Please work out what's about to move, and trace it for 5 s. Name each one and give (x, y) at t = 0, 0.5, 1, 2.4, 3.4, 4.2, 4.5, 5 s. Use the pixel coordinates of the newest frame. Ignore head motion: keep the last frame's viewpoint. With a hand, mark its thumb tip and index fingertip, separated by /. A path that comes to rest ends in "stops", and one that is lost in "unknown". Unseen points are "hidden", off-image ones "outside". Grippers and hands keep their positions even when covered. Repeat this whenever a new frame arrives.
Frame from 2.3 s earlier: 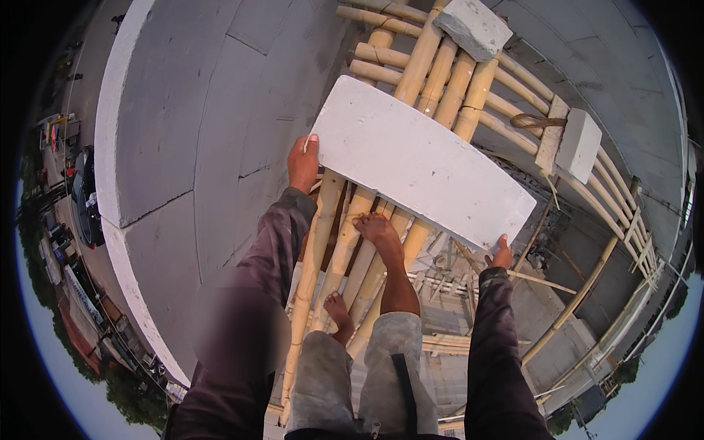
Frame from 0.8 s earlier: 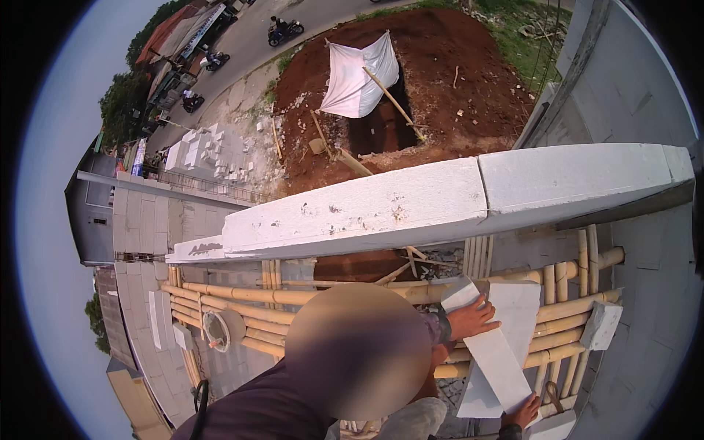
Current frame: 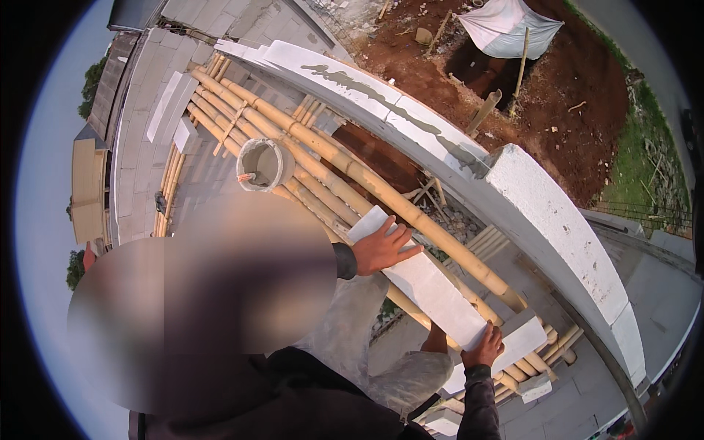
long white concrete block: (424, 283) (410, 288) (407, 9) (356, 73) (384, 88) (388, 99) (412, 99) (404, 107)
wooden-handled mallet: hidden hidden (367, 243) (367, 243) (367, 243) (367, 243) (373, 250) (378, 260)
left hand: (387, 259)/(421, 245) (355, 254)/(399, 232) outside (299, 56)/(333, 27) (228, 31)/(232, 25) (307, 84)/(313, 86) (300, 78)/(308, 78) (298, 86)/(308, 88)
right hand: (469, 348)/(492, 322) (474, 367)/(503, 335) (594, 296)/(683, 155) (450, 139)/(447, 84) (472, 159)/(476, 99) (354, 252)/(354, 265) (360, 236)/(358, 249) (358, 255)/(364, 258)

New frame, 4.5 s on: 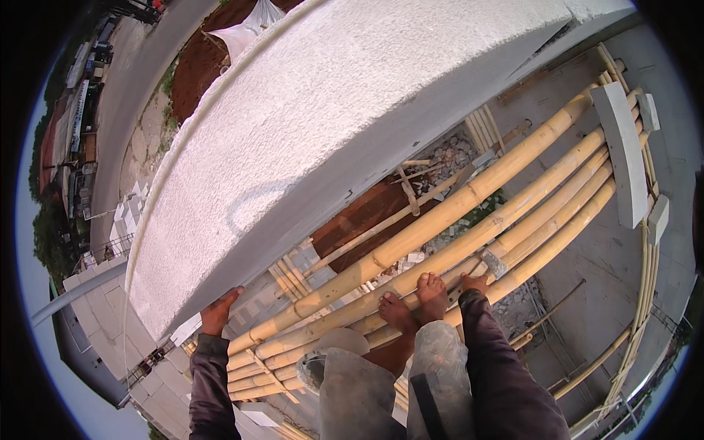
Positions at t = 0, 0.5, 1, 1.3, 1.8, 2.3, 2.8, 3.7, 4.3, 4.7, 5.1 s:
long white concrete block: (319, 132) (329, 152) (325, 161) (295, 170) (230, 214) (215, 229) (191, 254) (217, 230) (113, 302) (183, 206) (235, 173)
wooden-handled mallet: (491, 264) (525, 267) hidden outside (380, 8) (363, 22) (258, 70) (151, 302) hidden hidden outside
left hand: (234, 293)/(236, 283) (245, 296)/(252, 285) (262, 285)/(253, 271) (260, 283)/(252, 270) (257, 283)/(247, 266) (257, 283)/(246, 265) (258, 274)/(233, 250) (262, 263)/(219, 236) (263, 318)/(221, 303) (196, 312)/(194, 295) (189, 313)/(182, 294)
right hand: (465, 274)/(479, 280) (502, 289)/(508, 281) unknown

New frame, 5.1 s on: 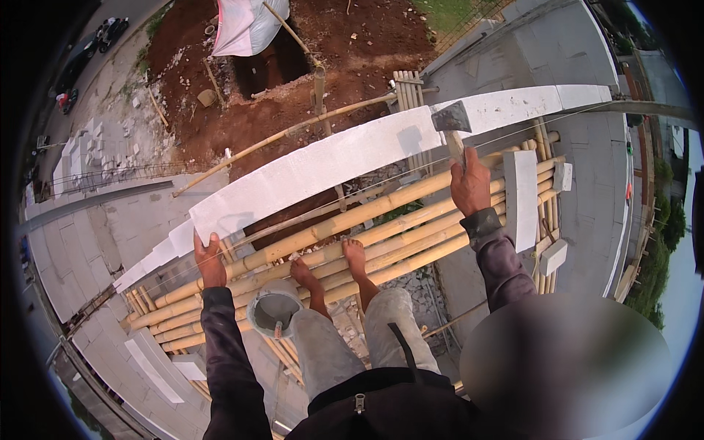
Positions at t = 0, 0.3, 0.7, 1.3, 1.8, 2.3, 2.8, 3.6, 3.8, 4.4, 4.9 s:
long white concrete block: (313, 170) (322, 166) (322, 166) (360, 145) (306, 171) (314, 175) stops
wooden-handled mallet: (452, 122) (449, 114) (458, 104) (440, 117) (507, 162) (383, 299) (375, 309) stops
left hand: (213, 234)/(201, 223) (225, 246)/(207, 248) (364, 191)/(359, 137) (349, 173)/(358, 121) (360, 180)/(355, 127) (330, 253)/(322, 214) (305, 354)/(292, 343) (315, 343)/(306, 338) stops
right hand: (453, 163)/(461, 154) (454, 153)/(462, 140) (463, 142)/(470, 120) (451, 157)/(452, 127) (474, 184)/(487, 177) (373, 326)/(374, 326) (369, 332)/(369, 334) (371, 329)/(371, 331) (371, 330)/(371, 332) (368, 332)/(368, 334) (364, 333)/(366, 337)

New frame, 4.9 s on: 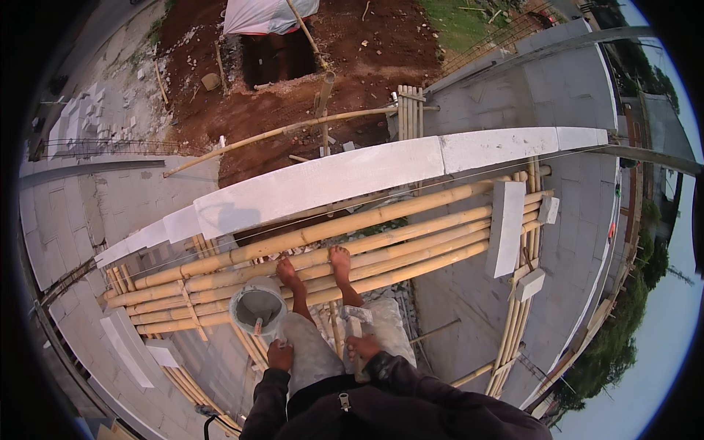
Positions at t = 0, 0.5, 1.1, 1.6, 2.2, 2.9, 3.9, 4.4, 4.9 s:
long white concrete block: (319, 181) (319, 181) (319, 181) (292, 176) (293, 172) (291, 169) (320, 185) stops
wooden-handled mallet: (356, 318) (357, 317) (340, 275) (240, 135) (224, 139) (199, 145) (387, 273) (332, 338) (336, 332)
left hand: (291, 346)/(285, 341) (292, 345)/(285, 341) (241, 285)/(225, 274) (247, 213)/(228, 182) (247, 209)/(229, 180) (250, 208)/(228, 184) (257, 303)/(235, 286) (319, 368)/(301, 365) (313, 362)/(296, 360)
right hand: (346, 338)/(347, 342) (347, 340)/(347, 343) (329, 316)/(334, 300) (254, 139)/(260, 135) (257, 148)/(263, 151) (227, 167)/(213, 148) (373, 297)/(381, 282) (336, 358)/(346, 359) (348, 354)/(343, 355)

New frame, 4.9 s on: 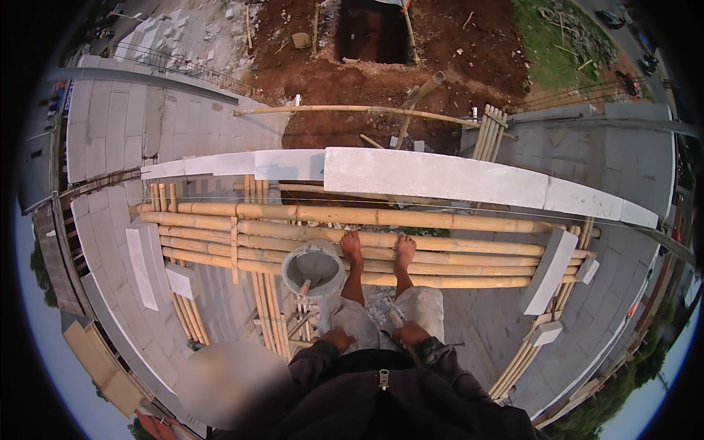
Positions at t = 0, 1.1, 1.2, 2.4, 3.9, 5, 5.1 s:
long white concrete block: (440, 176) (440, 176) (440, 176) (404, 166) (372, 171) stops
wooden-handled mallet: (393, 316) (395, 317) (395, 316) (404, 146) (415, 167) (423, 166) (423, 167)
left hand: (358, 338)/(337, 331) (355, 337)/(339, 332) (354, 335)/(338, 329) (337, 164)/(341, 175) (217, 295)/(216, 294) stops
right hand: (397, 339)/(390, 339) (393, 333)/(398, 334) (395, 330)/(401, 328) (420, 172)/(427, 154) (428, 190)/(432, 160) (435, 190)/(439, 159) (434, 190)/(439, 160)

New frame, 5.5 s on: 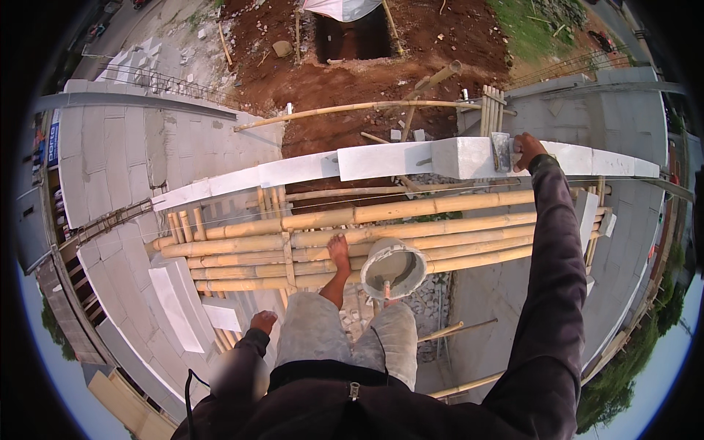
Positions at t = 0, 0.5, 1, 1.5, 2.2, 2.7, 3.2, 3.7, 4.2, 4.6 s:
grey mortar bucket: (393, 269) (393, 269) (390, 269) (395, 269) (357, 265) (234, 256) (189, 272) (190, 280) (207, 271) (205, 274)
trowel with orange handle: (387, 289) (387, 289) (387, 289) (387, 289) (387, 289) (387, 289) (387, 289) (387, 289) (214, 275) (211, 266)
left hand: (274, 316)/(275, 317) (275, 302)/(275, 301) (276, 286)/(275, 283) (370, 263)/(366, 254) (256, 325)/(257, 315) (250, 297)/(245, 282) (202, 296)/(199, 297) (182, 290)/(183, 291) (191, 285)/(195, 288) (197, 283)/(204, 289)
right hand: (517, 170)/(516, 147) (518, 167)/(517, 144) (422, 263)/(427, 258) (428, 273)/(438, 269) (377, 289)/(384, 295) (260, 293)/(266, 292) (198, 297)/(202, 291) (205, 281)/(202, 277) (214, 278)/(216, 273) (213, 264)/(212, 258)

